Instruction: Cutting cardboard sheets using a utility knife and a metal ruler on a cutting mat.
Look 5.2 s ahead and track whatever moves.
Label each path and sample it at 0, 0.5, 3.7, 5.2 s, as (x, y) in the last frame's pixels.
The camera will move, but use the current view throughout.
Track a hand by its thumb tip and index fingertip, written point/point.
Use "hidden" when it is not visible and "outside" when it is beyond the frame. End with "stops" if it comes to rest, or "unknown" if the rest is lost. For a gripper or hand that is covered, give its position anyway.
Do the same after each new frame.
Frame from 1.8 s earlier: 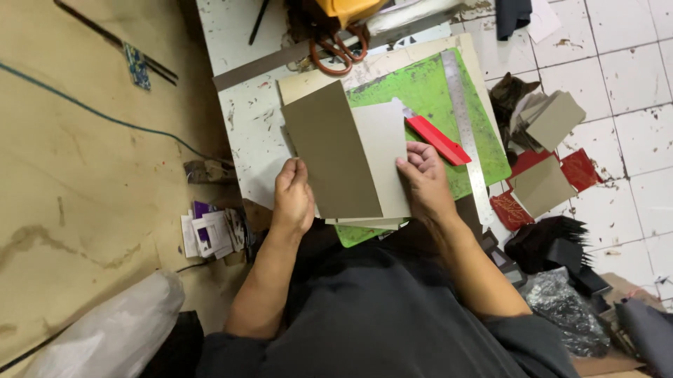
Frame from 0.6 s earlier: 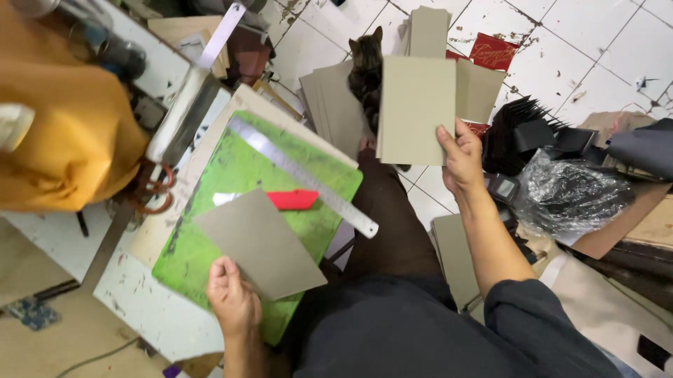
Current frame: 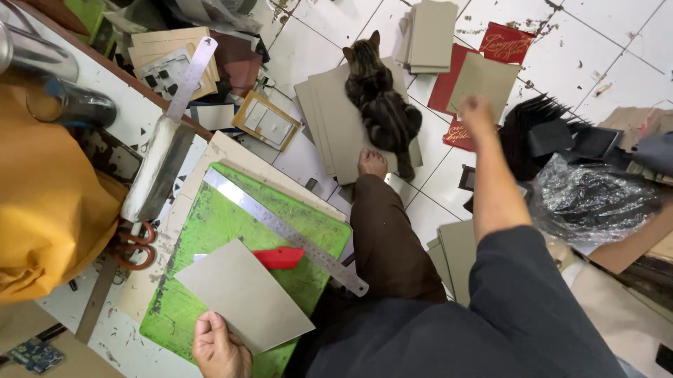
small grey cardboard piece: (245, 296) (249, 274) hidden hidden
thick stack of large cardboard sheets: (456, 257) (456, 257) (498, 235) (512, 261)
right hand: (465, 103)/(461, 106) (434, 257)/(433, 255) (498, 237)/(505, 227) (521, 271)/(519, 261)

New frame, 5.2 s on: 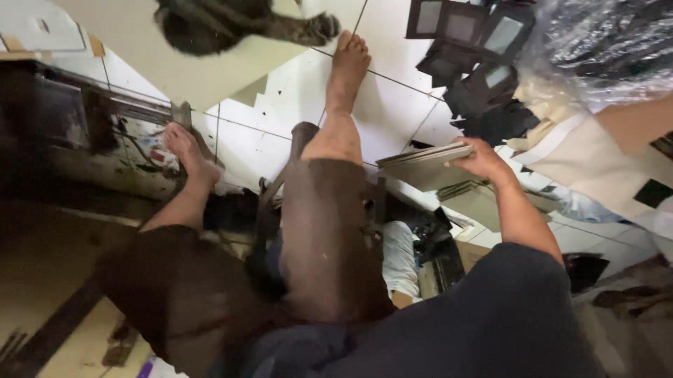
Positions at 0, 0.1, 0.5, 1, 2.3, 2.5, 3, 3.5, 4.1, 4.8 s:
thick stack of large cardboard sheets: (429, 166) (434, 170) (441, 227) (435, 376) outside outside outside outside outside outside
right hand: (449, 164)/(450, 148) (457, 166)/(457, 148) (464, 204)/(467, 186) (490, 331)/(501, 322) outside outside outside outside outside outside

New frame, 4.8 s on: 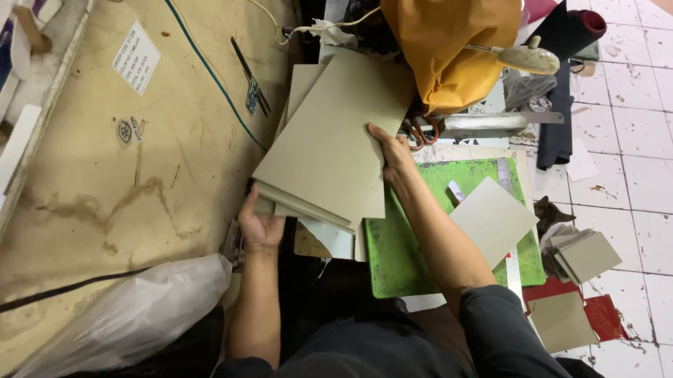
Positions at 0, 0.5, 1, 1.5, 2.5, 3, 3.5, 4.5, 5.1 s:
thick stack of large cardboard sheets: (334, 139) (332, 115) (343, 123) (387, 136) (367, 150) stops
left hand: (255, 189)/(260, 173) (273, 141)/(252, 167) (289, 165)/(280, 160) (297, 170)/(284, 168) (299, 175)/(261, 167) (288, 163)/(282, 162) (278, 163)/(276, 164) (284, 161)/(280, 161) (283, 153)/(276, 154)
right hand: (368, 124)/(373, 133) (353, 117)/(362, 123) outside outside/(613, 375) (472, 279)/(470, 284) (507, 302)/(506, 311) (603, 343)/(609, 344) (474, 283)/(470, 270) (452, 280)/(447, 266)

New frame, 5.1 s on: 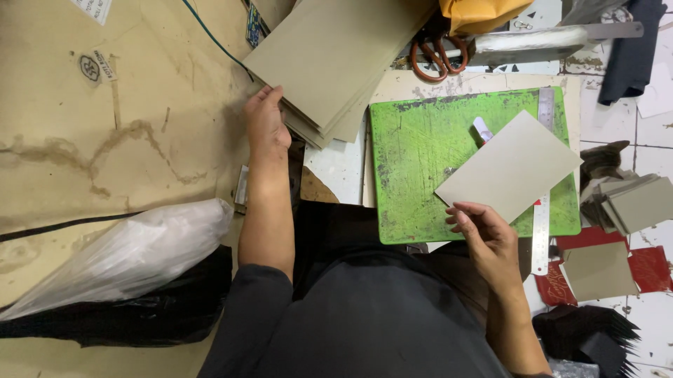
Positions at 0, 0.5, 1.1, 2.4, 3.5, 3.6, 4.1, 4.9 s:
small grey cardboard piece: (508, 171) (508, 171) (508, 171) (508, 171) (508, 171) (508, 171) (508, 171) (535, 179)
thin bunch of large cardboard sheets: (331, 50) (351, 79) (412, 142) (417, 162) (411, 160) (404, 153) (384, 172) (399, 80)
large grey cardboard sheet: hidden hidden hidden hidden (331, 44) (321, 63) (373, 298) hidden
left hand: (282, 84)/(275, 86) (316, 155)/(269, 139) (430, 174)/(395, 112) (380, 105)/(356, 84) (280, 58)/(274, 79) (269, 86)/(275, 109) (282, 210)/(308, 209) (352, 117)/(342, 123)
right hand: (457, 217)/(453, 203) (385, 153)/(380, 143) (417, 216)/(422, 215) (430, 194)/(430, 199) (467, 197)/(463, 184) (455, 193)/(450, 180) (410, 214)/(426, 166) (573, 183)/(609, 166)

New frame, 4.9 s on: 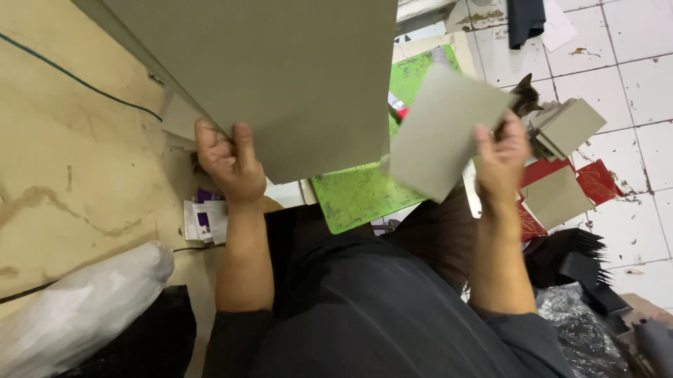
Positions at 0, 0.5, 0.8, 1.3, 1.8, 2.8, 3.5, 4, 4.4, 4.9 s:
small grey cardboard piece: (447, 131) (359, 142) (305, 160) (266, 187) (358, 148) (378, 156) (386, 167) (355, 165) (346, 157) (344, 158)
thin bunch of large cardboard sheets: (273, 73) (276, 56) (229, 69) (130, 95) (339, 42) (406, 76) (464, 63) (421, 137) (409, 129) (405, 129)
red utility knife: (401, 110) (401, 110) (419, 124) (311, 67) hidden hidden (319, 66) stops
metal ruler: (471, 189) (471, 189) (471, 189) (471, 189) (471, 189) (471, 189) (471, 189) (471, 189) (471, 189) (468, 168)
left hand: (241, 120)/(234, 128) (283, 155)/(256, 140) (274, 173)/(235, 165) (209, 202)/(154, 205) (325, 153)/(289, 139) (329, 159)/(324, 153) (334, 161)/(328, 146) (355, 115)/(362, 112) (342, 110)/(342, 112) (341, 112)/(337, 111)
right hand: (476, 125)/(498, 100) (390, 161)/(405, 153) (415, 142)/(431, 118) (319, 83)/(306, 59) (423, 140)/(431, 101) (434, 158)/(429, 142) (443, 177)/(444, 186) (393, 208)/(392, 219) (383, 197)/(378, 210) (466, 192)/(480, 165)

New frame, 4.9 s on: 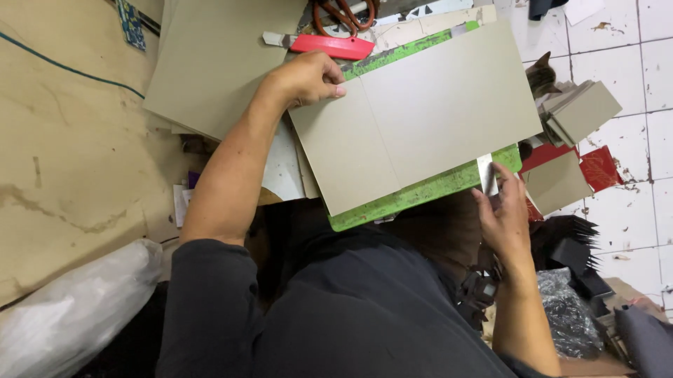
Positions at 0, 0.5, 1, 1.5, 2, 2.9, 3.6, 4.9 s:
small grey cardboard piece: (345, 147) (340, 146) (344, 139) (339, 141) (340, 141) (340, 156) (341, 172) (341, 172)
red utility knife: (326, 45) (326, 45) (326, 45) (326, 45) (326, 45) (326, 45) (326, 45) (421, 155)
metal ruler: (486, 173) (547, 263) (433, 119) (415, 107) (415, 107) (415, 107) (369, 130) (363, 141)
left hand: (344, 94)/(340, 92) (341, 95)/(334, 91) (330, 77)/(320, 69) (299, 146)/(282, 130) (307, 147)/(295, 128) (357, 105)/(344, 83) (342, 99)/(343, 77) (340, 103)/(340, 89)
right hand: (476, 192)/(494, 163) (581, 328)/(583, 299) (454, 200)/(469, 173) (398, 173)/(399, 145) (376, 178)/(375, 150) (377, 184)/(374, 147) (399, 210)/(405, 178) (431, 143)/(399, 136)

